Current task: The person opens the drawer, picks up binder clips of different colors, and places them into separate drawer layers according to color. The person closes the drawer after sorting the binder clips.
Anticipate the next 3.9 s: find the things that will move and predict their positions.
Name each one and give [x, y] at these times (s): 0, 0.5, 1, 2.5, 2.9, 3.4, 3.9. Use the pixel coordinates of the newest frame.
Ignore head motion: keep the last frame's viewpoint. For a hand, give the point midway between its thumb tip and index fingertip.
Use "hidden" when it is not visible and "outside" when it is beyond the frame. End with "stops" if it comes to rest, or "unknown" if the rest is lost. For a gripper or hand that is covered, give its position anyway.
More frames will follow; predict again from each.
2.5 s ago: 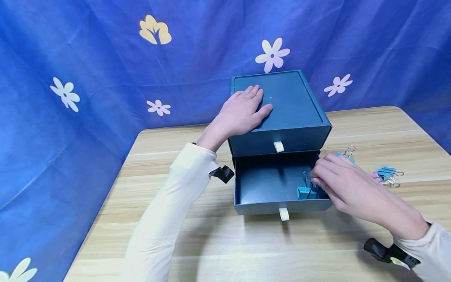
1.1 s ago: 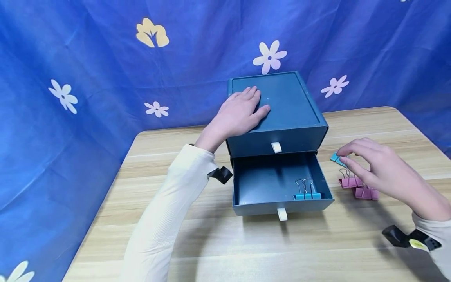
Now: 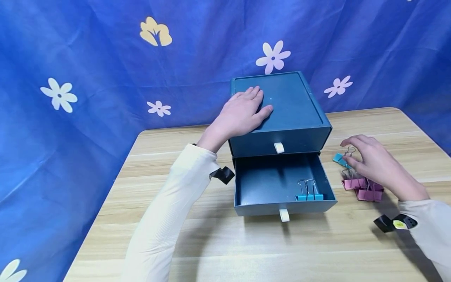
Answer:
blue binder clip: [342, 160] [342, 160] [335, 168] [335, 160] [343, 158] stops
right hand: [332, 152] [324, 156] [317, 163] [319, 160] [326, 158] stops

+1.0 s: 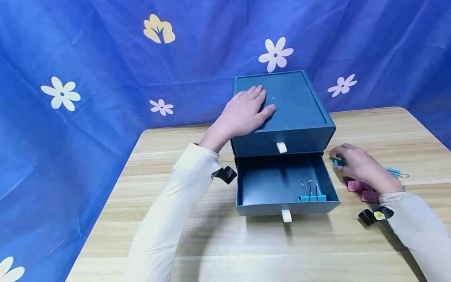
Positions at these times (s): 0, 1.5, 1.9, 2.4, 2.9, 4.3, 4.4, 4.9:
blue binder clip: [340, 163] [340, 156] [348, 154] [349, 153] [350, 154] [312, 172] [307, 173] [286, 181]
right hand: [321, 162] [323, 159] [331, 155] [330, 153] [332, 153] [293, 169] [288, 172] [265, 184]

